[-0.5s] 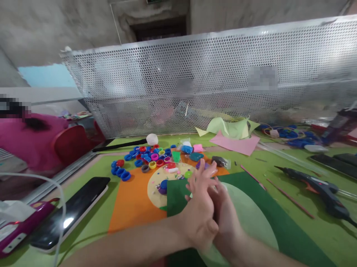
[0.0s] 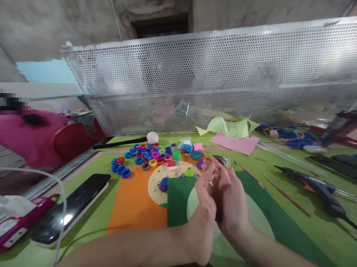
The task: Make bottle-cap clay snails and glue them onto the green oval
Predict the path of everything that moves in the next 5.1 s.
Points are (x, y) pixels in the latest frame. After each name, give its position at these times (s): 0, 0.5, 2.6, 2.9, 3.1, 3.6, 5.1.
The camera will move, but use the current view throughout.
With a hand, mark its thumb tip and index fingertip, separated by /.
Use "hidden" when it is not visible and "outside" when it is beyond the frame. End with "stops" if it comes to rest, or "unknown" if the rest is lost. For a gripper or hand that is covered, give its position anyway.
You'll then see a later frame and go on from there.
dark clay strip: (219, 214) (212, 214) hidden (210, 200) (195, 188) (184, 201) (181, 195)
right hand: (226, 165)/(211, 160) (233, 176)/(214, 158) unknown

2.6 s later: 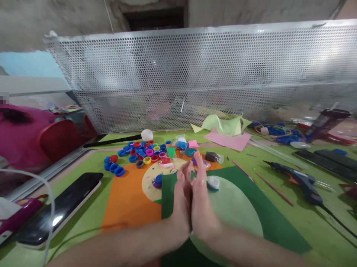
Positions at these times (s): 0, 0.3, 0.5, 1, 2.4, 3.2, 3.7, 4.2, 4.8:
dark clay strip: hidden (202, 195) (189, 184) (177, 197) (175, 191) (178, 194) (181, 200) (184, 207) (184, 207)
left hand: (182, 170)/(191, 163) (185, 173)/(203, 175) (176, 169)/(190, 169) (173, 179)/(179, 172) (175, 179)/(175, 188) (181, 194)/(184, 189) (180, 196)/(183, 199) (158, 174)/(163, 173) (149, 165)/(148, 162)

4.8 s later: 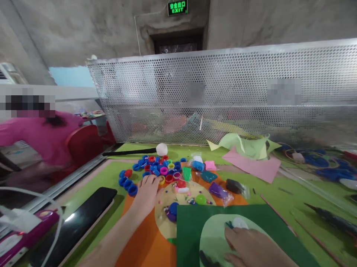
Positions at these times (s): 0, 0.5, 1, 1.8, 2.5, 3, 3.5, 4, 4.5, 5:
yellow bottle cap: (161, 179) (189, 201) (216, 261) outside outside outside outside outside outside outside
left hand: (165, 185)/(163, 181) (184, 203)/(181, 212) outside outside/(219, 242) (200, 264)/outside outside outside outside outside outside
right hand: (237, 249)/(231, 247) (215, 249)/(209, 218) outside/(207, 255) outside outside outside unknown

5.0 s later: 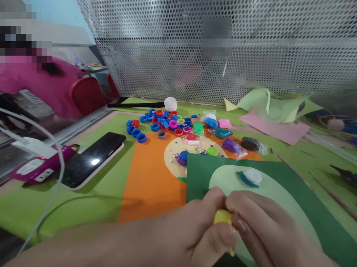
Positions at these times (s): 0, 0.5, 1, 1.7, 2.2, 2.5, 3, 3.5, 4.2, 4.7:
yellow bottle cap: (224, 225) (224, 213) (223, 211) (222, 208) (223, 206) (225, 208) (228, 215) (228, 213) (231, 215) (223, 200)
left hand: (246, 224)/(234, 225) (243, 235)/(229, 190) (239, 221)/(226, 216) (235, 214)/(223, 218) (242, 228)/(226, 207) (241, 229)/(224, 206) (257, 249)/(234, 205) (258, 248)/(225, 206) (252, 242)/(244, 205) (228, 208)/(223, 188)
right hand: (235, 209)/(238, 232) (259, 184)/(255, 204) (237, 204)/(241, 219) (230, 204)/(237, 219) (232, 201)/(238, 215) (238, 198)/(242, 218) (236, 201)/(236, 208) (236, 201)/(230, 206) (240, 198)/(235, 212) (234, 191)/(232, 207)

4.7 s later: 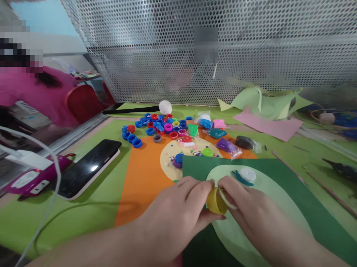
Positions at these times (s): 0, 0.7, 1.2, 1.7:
yellow bottle cap: (216, 201) (221, 219) (214, 216) (227, 240)
left hand: (221, 209)/(216, 189) (211, 216)/(220, 210) (216, 211)/(216, 199) (256, 254)/(234, 222)
right hand: (226, 191)/(225, 207) (227, 188)/(229, 213) (220, 201)/(226, 220) (240, 216)/(238, 236)

